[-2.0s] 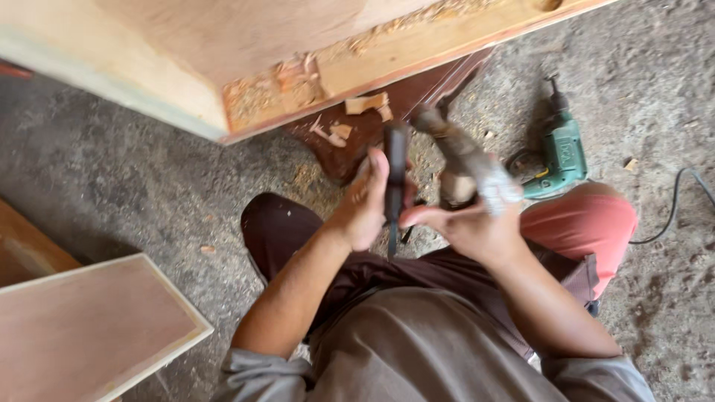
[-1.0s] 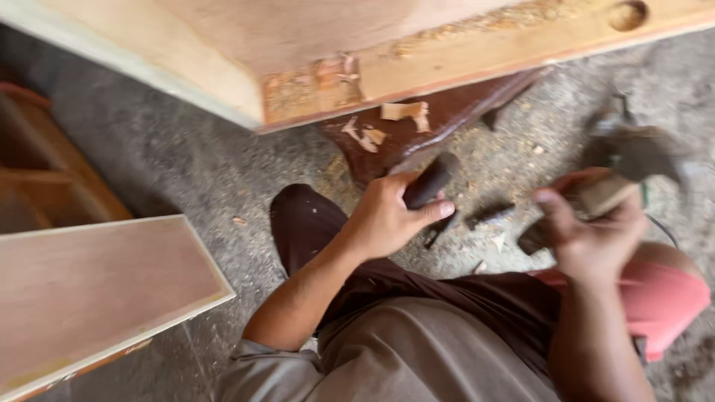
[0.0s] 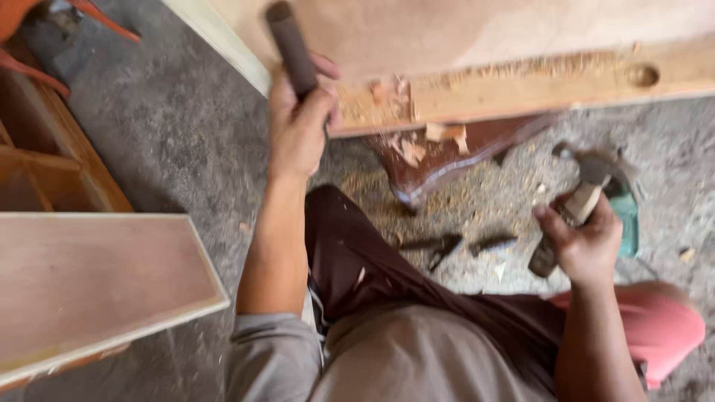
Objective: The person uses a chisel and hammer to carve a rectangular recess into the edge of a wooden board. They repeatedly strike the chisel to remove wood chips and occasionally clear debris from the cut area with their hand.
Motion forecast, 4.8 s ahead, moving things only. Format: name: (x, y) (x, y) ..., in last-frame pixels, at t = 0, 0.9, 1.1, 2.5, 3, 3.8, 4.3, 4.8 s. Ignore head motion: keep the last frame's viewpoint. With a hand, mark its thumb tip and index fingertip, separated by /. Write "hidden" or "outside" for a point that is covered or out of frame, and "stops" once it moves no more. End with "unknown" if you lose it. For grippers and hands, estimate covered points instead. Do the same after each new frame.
chisel with dark handle: (304, 76) (306, 56) (346, 42) hidden (372, 41) (439, 24) (384, 47) (385, 39)
claw hammer: (579, 203) (575, 241) (564, 216) (542, 76) (516, 93) (664, 89) (626, 82) (547, 37)
left hand: (335, 93)/(338, 78) (325, 64)/(320, 44) (378, 42)/(371, 35) unknown
right hand: (543, 206)/(559, 210) (539, 244)/(555, 239) (540, 232)/(573, 203) (548, 98)/outside (550, 116)/(572, 7) (633, 70)/(652, 52) (605, 103)/(627, 97) (599, 103)/(615, 69)

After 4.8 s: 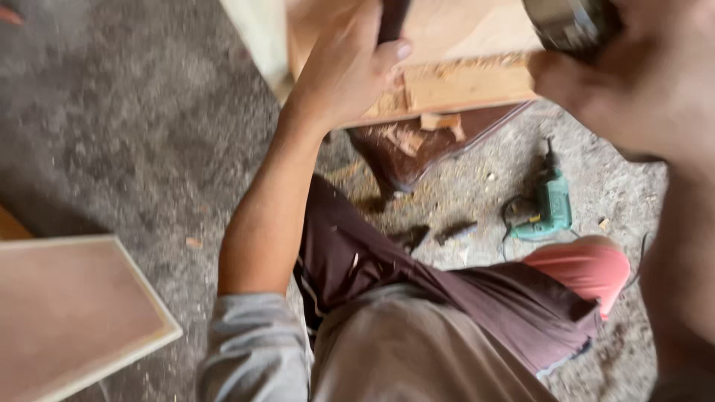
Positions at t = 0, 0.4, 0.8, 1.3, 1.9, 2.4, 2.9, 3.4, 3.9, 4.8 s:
chisel with dark handle: (390, 28) (408, 106) (460, 209) (499, 189) (398, 175) (382, 145) (382, 147) (410, 150) (394, 158) (384, 139)
claw hammer: (575, 28) hidden hidden hidden (516, 263) hidden hidden hidden hidden hidden
left hand: (408, 37)/outside (401, 128)/(399, 99) (442, 202)/(462, 189) (459, 182)/(443, 156) (306, 127)/(232, 79) (302, 89)/(216, 40) (297, 89)/(208, 45) (300, 85)/(213, 44) (309, 84)/(221, 37) (302, 84)/(214, 32)
right hand: (590, 92)/(599, 63) (610, 290)/(622, 283) (584, 283)/(594, 269) (491, 232)/(502, 187) (397, 219)/(413, 179) (376, 202)/(394, 155) (374, 207)/(395, 159) (424, 194)/(432, 154) (399, 201)/(406, 164) (387, 196)/(398, 151)

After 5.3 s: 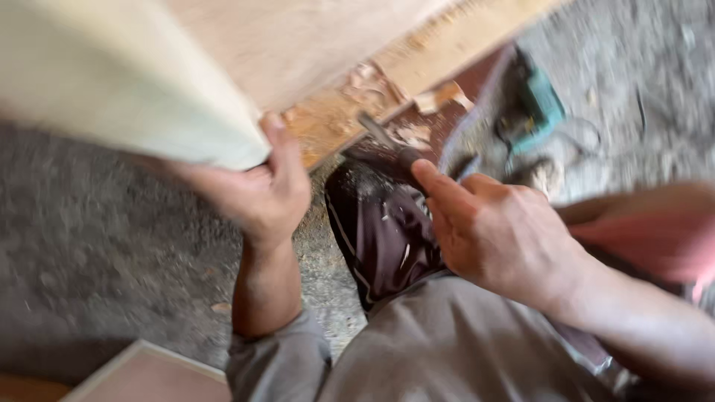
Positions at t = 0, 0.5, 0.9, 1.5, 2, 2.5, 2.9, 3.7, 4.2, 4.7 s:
chisel with dark handle: (407, 159) (393, 144) (447, 139) (430, 152) (417, 147) (422, 150) (438, 152) (436, 133) (408, 128) (490, 160)
left hand: (271, 117)/(138, 134) (270, 129)/(163, 145) (269, 130)/(154, 140) (265, 127)/(147, 140) (265, 120)/(148, 132) (258, 117)/(140, 134) (264, 129)/(137, 149) (274, 121)/(157, 139) (259, 129)/(134, 144) (290, 137)/(226, 134)
right hand: (435, 208)/(422, 165) (418, 191)/(410, 143) (461, 186)/(452, 148) (449, 184)/(446, 147) (435, 177)/(430, 140) (442, 187)/(437, 146) (455, 190)/(451, 146) (455, 170)/(453, 135) (421, 165)/(416, 129) (503, 197)/(517, 162)

